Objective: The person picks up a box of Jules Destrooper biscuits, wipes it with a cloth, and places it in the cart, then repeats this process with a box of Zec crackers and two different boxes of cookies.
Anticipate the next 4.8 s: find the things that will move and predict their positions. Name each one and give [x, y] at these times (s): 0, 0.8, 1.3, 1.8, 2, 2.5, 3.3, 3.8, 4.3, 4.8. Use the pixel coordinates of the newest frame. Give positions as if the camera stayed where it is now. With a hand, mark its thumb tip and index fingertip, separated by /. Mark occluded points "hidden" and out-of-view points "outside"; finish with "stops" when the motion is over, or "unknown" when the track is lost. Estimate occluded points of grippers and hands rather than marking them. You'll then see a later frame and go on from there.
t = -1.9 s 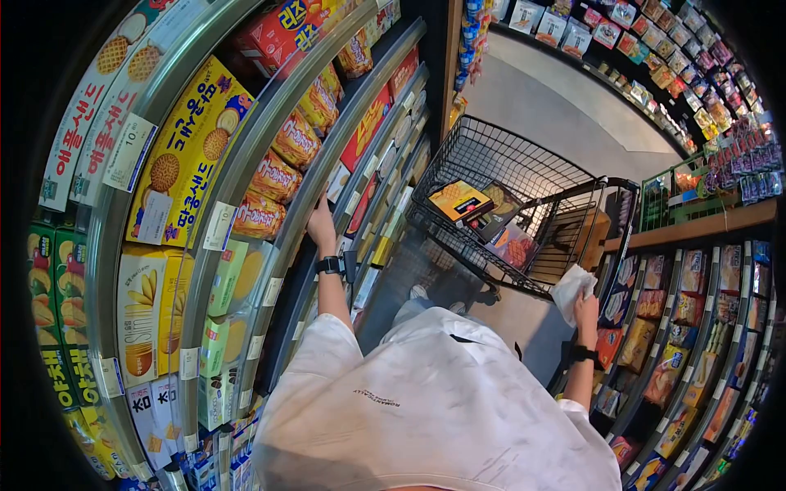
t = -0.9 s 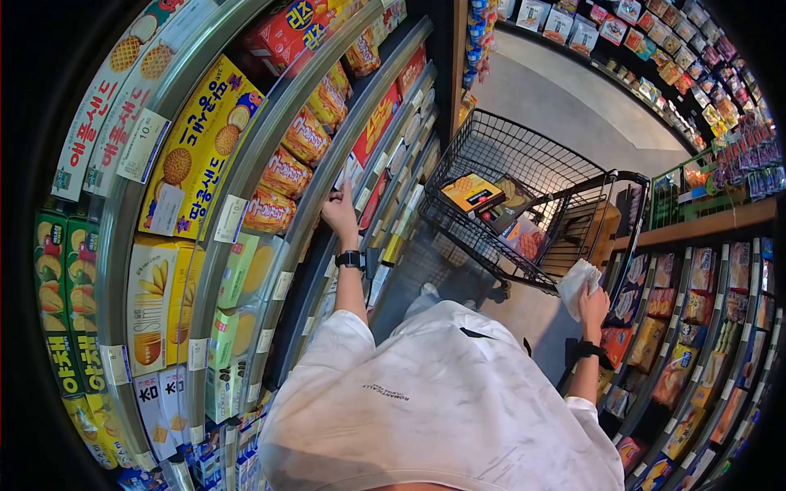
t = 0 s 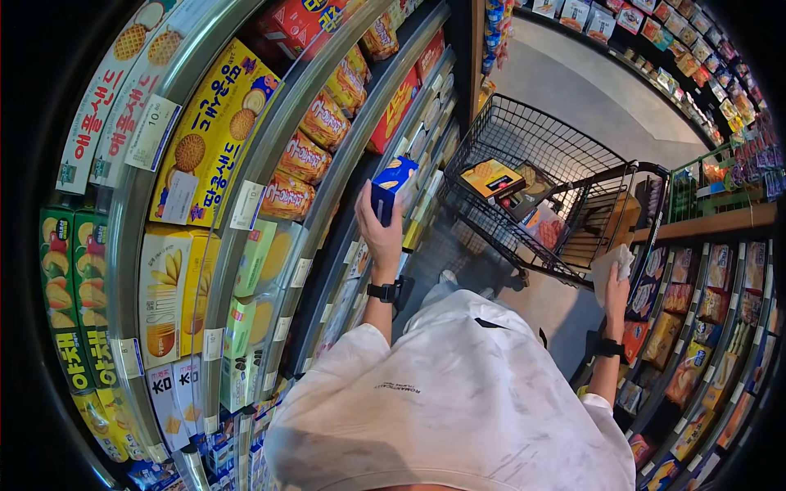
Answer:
blue and white Jules Destrooper biscuit box: [392, 184] [490, 240] [531, 265] [582, 277] [587, 277] [592, 272] [592, 283] [576, 283] [586, 260] [596, 272]
white cloth: [610, 270] [525, 253] [563, 244] [601, 275] [608, 259] [638, 263] [641, 290] [604, 295] [625, 265] [630, 272]
left hand: [395, 200]/[368, 183] [466, 210]/[470, 196] [514, 238]/[515, 217] [576, 260]/[564, 233] [585, 267]/[569, 235] [583, 298]/[584, 252] [581, 297]/[577, 233] [585, 304]/[573, 233] [587, 258]/[561, 229] [584, 281]/[593, 229]
right hand: [614, 263]/[614, 263] [515, 265]/[520, 248] [549, 265]/[567, 237] [598, 277]/[597, 250] [600, 277]/[600, 250] [627, 280]/[638, 256] [627, 298]/[645, 270] [587, 326]/[605, 283] [610, 282]/[604, 270] [605, 283]/[615, 254]

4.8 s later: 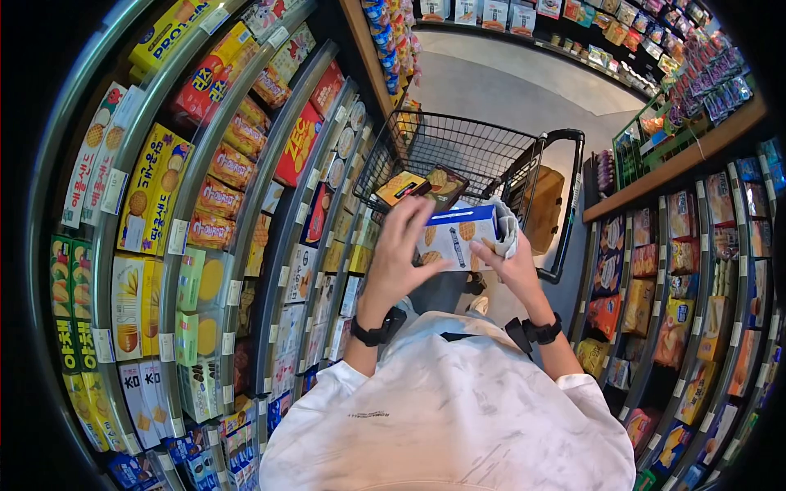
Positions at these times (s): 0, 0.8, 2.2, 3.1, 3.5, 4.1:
blue and white Jules Destrooper biscuit box: [458, 238] [437, 223] [399, 206] [397, 258] [420, 266] hidden
white cloth: [505, 230] [485, 229] [479, 239] [466, 253] [475, 250] [464, 240]
left hand: [442, 249]/[418, 194] [411, 234]/[437, 225] [408, 243]/[384, 211] [377, 282]/[386, 248] [394, 290]/[412, 259] unknown
right hand: [472, 247]/[484, 217] [462, 253]/[460, 237] [495, 229]/[483, 224] [465, 255]/[469, 235] [470, 253]/[475, 227] [484, 248]/[490, 234]

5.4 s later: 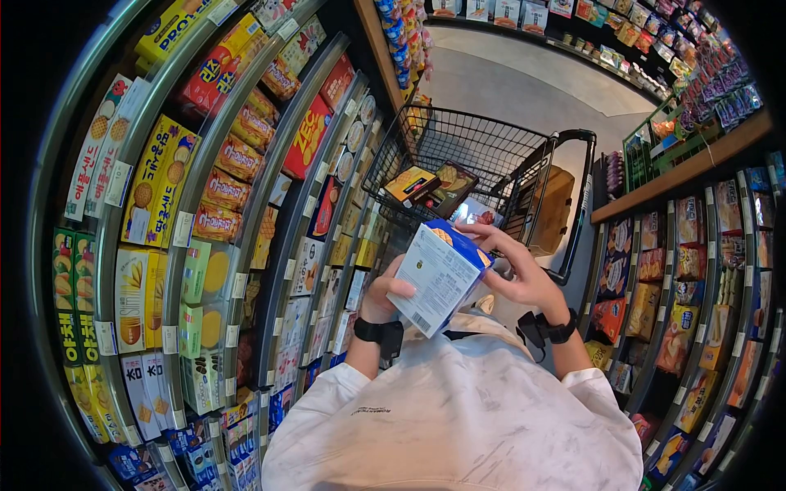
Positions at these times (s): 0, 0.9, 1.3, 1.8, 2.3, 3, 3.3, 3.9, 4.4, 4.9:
blue and white Jules Destrooper biscuit box: [438, 275] [424, 253] [421, 230] [428, 221] [446, 229] [447, 220] [456, 246] [449, 227] [461, 231] [438, 219]
white cloth: [478, 290] [489, 245] [489, 235] [457, 236] [477, 237] [467, 242] [487, 227] [485, 250] [493, 255] [478, 244]
left hand: [403, 289]/[432, 258] [393, 268]/[418, 238] [412, 246]/[416, 222] [429, 240]/[419, 208] [445, 248]/[432, 214] [443, 231]/[418, 198] [453, 255]/[439, 209] [454, 260]/[410, 191] [464, 271]/[418, 193] [454, 256]/[436, 215]
right hand: [486, 274]/[476, 258] [498, 240]/[503, 225] [508, 230]/[507, 221] [464, 255]/[471, 215] [475, 241]/[477, 207] [468, 247]/[467, 215] [487, 233]/[476, 213] [487, 234]/[461, 234] [490, 237]/[463, 235] [488, 232]/[471, 230]

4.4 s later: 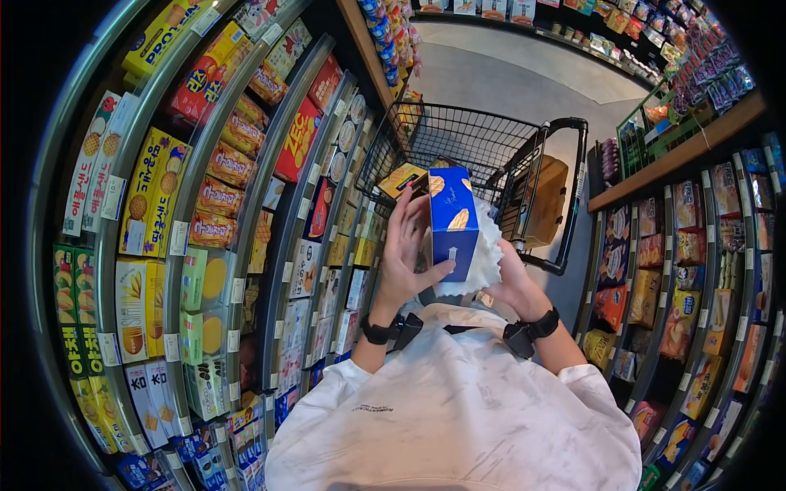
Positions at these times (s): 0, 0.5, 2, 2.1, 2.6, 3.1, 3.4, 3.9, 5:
blue and white Jules Destrooper biscuit box: [451, 225] [427, 214] [434, 249] [432, 253] [440, 259] [437, 245] [438, 242] [432, 240] [335, 199]
white cloth: [485, 248] [469, 238] [472, 232] [467, 234] [469, 229] [482, 226] [478, 226] [471, 214] [374, 217]
left hand: [454, 265]/[405, 189] [444, 250]/[425, 210] [437, 266]/[437, 223] [433, 262]/[433, 222] [438, 265]/[439, 228] [423, 244]/[419, 213] [432, 236]/[424, 203] [437, 273]/[414, 200] [354, 217]/[347, 192]
right hand: [481, 229]/[454, 229] [479, 224]/[462, 223] [476, 234]/[469, 219] [472, 240]/[463, 221] [475, 231]/[460, 221] [487, 220]/[465, 227] [486, 215]/[461, 218] [470, 213]/[450, 215] [370, 201]/[370, 205]

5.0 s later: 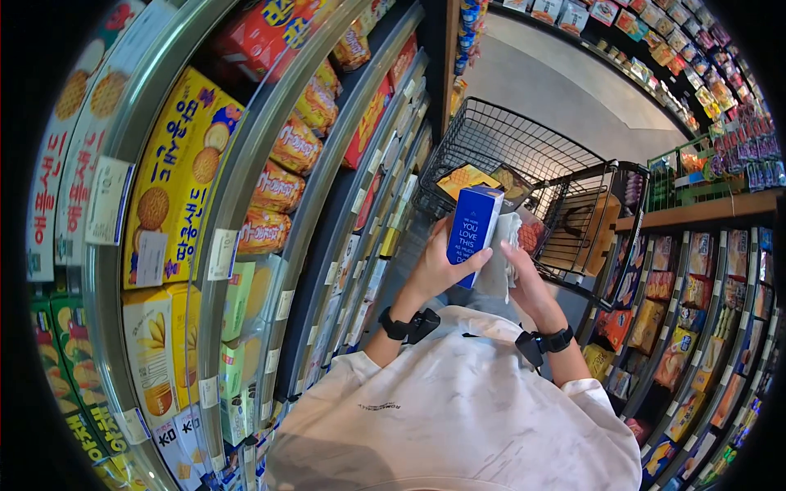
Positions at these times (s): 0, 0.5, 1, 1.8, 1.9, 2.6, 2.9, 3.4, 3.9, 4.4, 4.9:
blue and white Jules Destrooper biscuit box: [473, 233] [605, 174] [592, 198] [587, 203] stops
white cloth: [500, 255] [569, 228] [591, 229] [582, 226] [576, 217] [557, 206] [551, 206] [542, 206] [543, 205] [555, 192] [513, 173]
red Zec cracker box: [367, 123] [367, 123] [367, 123] [367, 123] [367, 123] [367, 123] [371, 117] [385, 125] [393, 125] [427, 141] [503, 169]
left hand: [488, 257]/[473, 220] [524, 200]/[513, 180] [550, 226]/[546, 206] [407, 178]/[403, 177] [371, 182]/[359, 179] [355, 137]/[337, 142] [364, 142]/[342, 150] [384, 160]/[356, 153] [399, 165]/[379, 145] [407, 138]/[392, 136] [484, 144]/[472, 141]
right hand: [507, 241]/[488, 236] [573, 225]/[567, 218] [599, 223]/[592, 219] [589, 220]/[582, 218] [584, 211]/[576, 209] [567, 201]/[559, 197] [560, 200]/[552, 196] [552, 200]/[544, 195] [553, 199]/[546, 195] [563, 187]/[555, 184] [513, 207]/[512, 158]

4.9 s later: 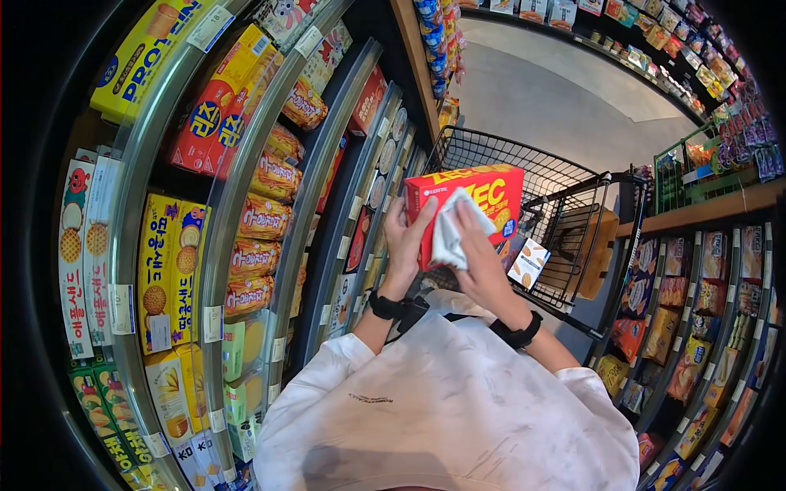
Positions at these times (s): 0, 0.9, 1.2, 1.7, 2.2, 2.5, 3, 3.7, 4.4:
white cloth: [459, 228] [483, 205] [506, 201] [476, 209] [505, 197] [537, 179] [520, 217] [493, 231] [490, 239]
red Zec cracker box: [464, 214] [469, 228] [452, 219] [450, 221] [449, 224] [451, 218] [423, 195] [418, 182] [448, 168]
left hand: [427, 201]/[421, 196] [471, 237]/[454, 211] [445, 223]/[429, 203] [448, 232]/[430, 207] [432, 233]/[419, 206] [400, 220]/[393, 202] [351, 200]/[357, 188] [346, 200]/[360, 188] [415, 204]/[406, 189]
right hand: [464, 261]/[455, 214] [486, 231]/[475, 193] [498, 223]/[498, 192] [480, 239]/[470, 203] [502, 215]/[497, 193] [539, 188]/[524, 183] [517, 212]/[505, 215] [508, 216]/[491, 219] [498, 215]/[483, 219]

